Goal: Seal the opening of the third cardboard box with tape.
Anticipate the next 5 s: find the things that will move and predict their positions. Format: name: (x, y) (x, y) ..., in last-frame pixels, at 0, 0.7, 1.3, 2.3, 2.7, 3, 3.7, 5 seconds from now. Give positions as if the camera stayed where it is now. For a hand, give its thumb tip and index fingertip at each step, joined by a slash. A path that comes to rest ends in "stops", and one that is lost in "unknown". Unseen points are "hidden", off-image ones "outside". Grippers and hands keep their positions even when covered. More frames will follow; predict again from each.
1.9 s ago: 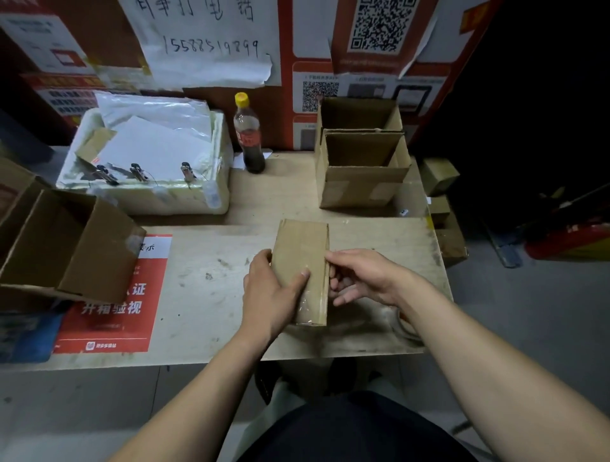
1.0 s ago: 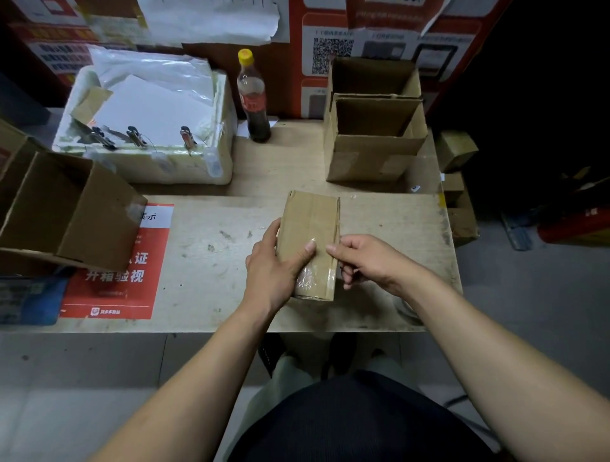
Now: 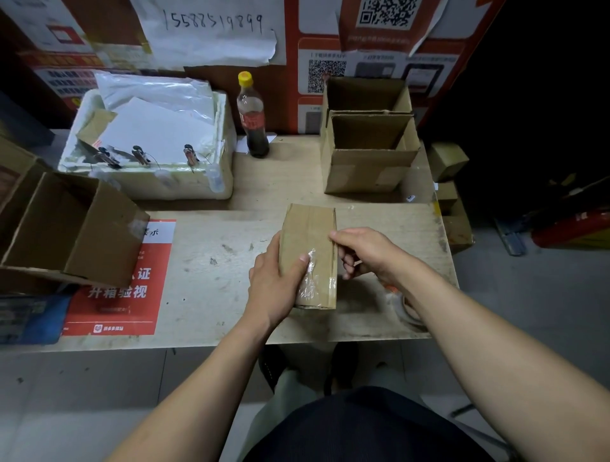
blue and orange tape dispenser: (406, 304) (421, 295) (423, 278) (419, 244) (394, 282) (403, 282) stops
left hand: (304, 252)/(288, 228) (312, 250)/(293, 228) (317, 251)/(286, 237) (325, 213)/(325, 226) (369, 210)/(364, 215) (353, 213)/(349, 220) (318, 227)/(321, 237) (308, 235)/(264, 229)
right hand: (329, 238)/(338, 252) (423, 294)/(421, 281) (398, 279)/(407, 259) (427, 242)/(406, 216) (396, 279)/(380, 253) (382, 211)/(360, 228) (336, 243)/(331, 230) (320, 260)/(338, 227)

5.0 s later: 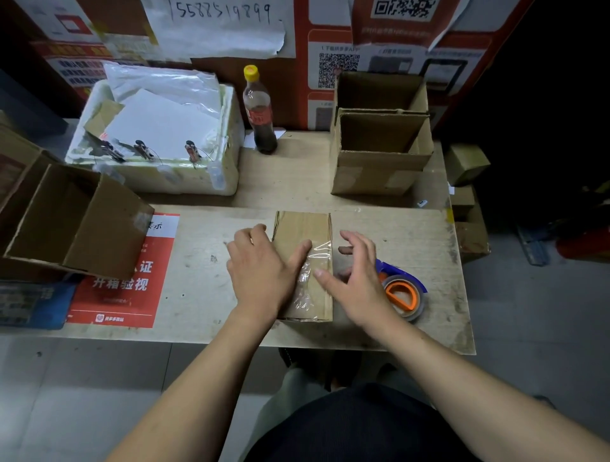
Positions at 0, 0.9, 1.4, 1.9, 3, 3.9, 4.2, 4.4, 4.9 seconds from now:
blue and orange tape dispenser: (399, 291) (399, 291) (399, 291) (399, 291) (404, 261) (409, 270) (397, 301) (406, 302) (406, 302)
left hand: (306, 242)/(262, 232) (310, 242)/(281, 232) (310, 236)/(290, 234) (306, 250)/(292, 233) (361, 223)/(369, 244) (367, 230)/(364, 241) (363, 225)/(363, 235) (358, 234)/(358, 244) (317, 256)/(306, 259)
right hand: (316, 269)/(338, 235) (317, 249)/(340, 270) (327, 239)/(345, 258) (331, 257)/(338, 269) (415, 281)/(409, 225) (422, 271)/(400, 238) (399, 297)/(387, 269) (396, 246)/(377, 234) (343, 273)/(349, 278)

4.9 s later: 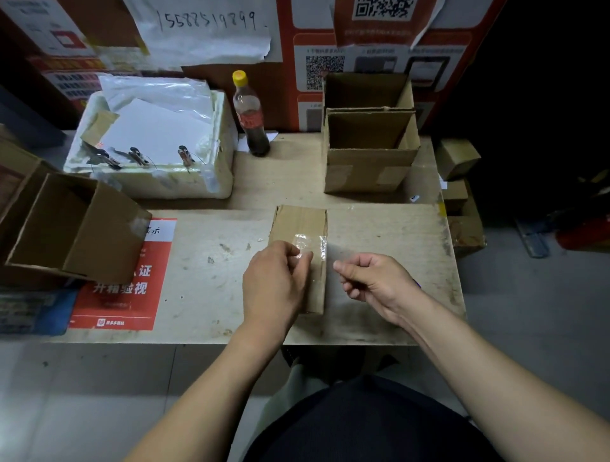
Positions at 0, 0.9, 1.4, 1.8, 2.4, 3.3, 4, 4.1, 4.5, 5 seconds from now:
small closed cardboard box: (299, 258) (294, 257) (299, 257) (297, 259) (293, 255) (299, 236) stops
blue and orange tape dispenser: (406, 289) (406, 289) (406, 289) (406, 289) (406, 289) (383, 290) (387, 256) (381, 256) (393, 265) (391, 293)
left hand: (306, 250)/(296, 254) (308, 252)/(269, 257) (293, 249)/(272, 256) (281, 249)/(271, 259) (289, 248)/(269, 251) (304, 225)/(269, 229) (344, 233)/(344, 251) (335, 233)/(332, 250) (356, 230)/(349, 241) (333, 224)/(324, 236)
right hand: (333, 267)/(339, 271) (318, 256)/(313, 269) (315, 251)/(327, 272) (304, 278)/(328, 285) (316, 246)/(325, 262) (386, 288)/(396, 274) (385, 276)/(388, 220) (394, 274)/(386, 223) (398, 271)/(389, 235) (367, 211)/(342, 213)

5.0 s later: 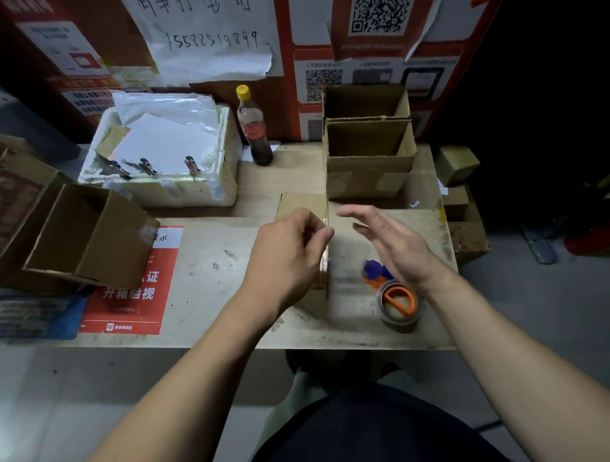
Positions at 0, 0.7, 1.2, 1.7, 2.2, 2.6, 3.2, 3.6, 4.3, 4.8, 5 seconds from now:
small closed cardboard box: (302, 242) (301, 241) (301, 241) (300, 242) (302, 241) (300, 241) (300, 243) (301, 241) (305, 239) (289, 272) (288, 272)
left hand: (329, 227)/(321, 238) (310, 252)/(295, 261) (304, 254)/(267, 260) (295, 252)/(275, 266) (289, 251)/(278, 265) (295, 248)/(277, 262) (296, 249)/(277, 264) (299, 247)/(277, 263) (293, 246)/(250, 240) (284, 278)/(246, 271) (283, 277)/(245, 270)
right hand: (362, 214)/(338, 217) (340, 261)/(341, 273) (328, 257)/(324, 269) (333, 265)/(332, 276) (310, 255)/(332, 280) (313, 247)/(332, 265) (316, 245)/(326, 259) (315, 222)/(325, 242) (355, 250)/(339, 244) (335, 263)/(332, 272) (327, 267)/(333, 276)

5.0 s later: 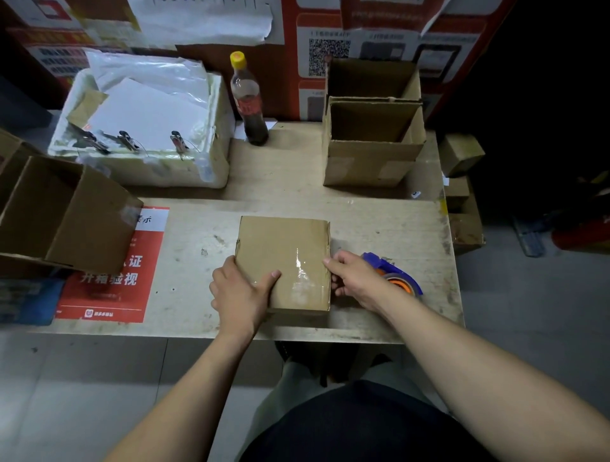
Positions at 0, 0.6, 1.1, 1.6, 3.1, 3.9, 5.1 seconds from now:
left hand: (278, 269)/(237, 260) (278, 268)/(236, 260) (278, 268)/(235, 259) (278, 268)/(236, 259) (260, 271)/(232, 259) (261, 271)/(232, 258) (296, 262)/(276, 242)
right hand: (324, 260)/(330, 269) (325, 247)/(333, 253) (325, 265)/(334, 279) (326, 259)/(335, 267) (331, 248)/(325, 232) (322, 252)/(336, 261) (387, 281)/(396, 263)

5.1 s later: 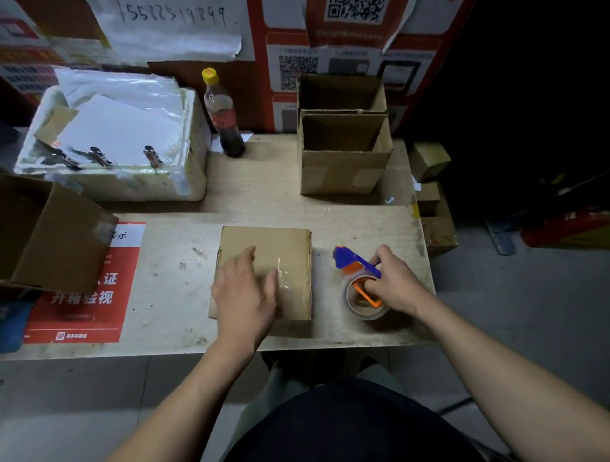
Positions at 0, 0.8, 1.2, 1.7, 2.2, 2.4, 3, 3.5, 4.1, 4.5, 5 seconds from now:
blue and orange tape dispenser: (363, 284) (368, 266) (376, 293) (379, 288) (379, 288) (379, 288) (379, 288) (379, 288) (379, 288) (379, 288) (360, 278)
left hand: (273, 270)/(253, 251) (290, 244)/(292, 252) (327, 232)/(328, 238) (293, 235)/(293, 244) (292, 258)/(280, 267) (289, 256)/(272, 266) (273, 255)/(257, 262) (274, 247)/(260, 255) (281, 261)/(260, 258) (290, 264)/(262, 257) (299, 256)/(288, 259)
right hand: (363, 284)/(371, 266) (377, 275)/(368, 235) (380, 287)/(363, 262) (317, 260)/(321, 262) (328, 261)/(330, 267) (325, 261)/(326, 267) (317, 258)/(315, 266) (302, 267)/(313, 274) (298, 259)/(310, 278) (335, 266)/(327, 260) (359, 278)/(367, 254)

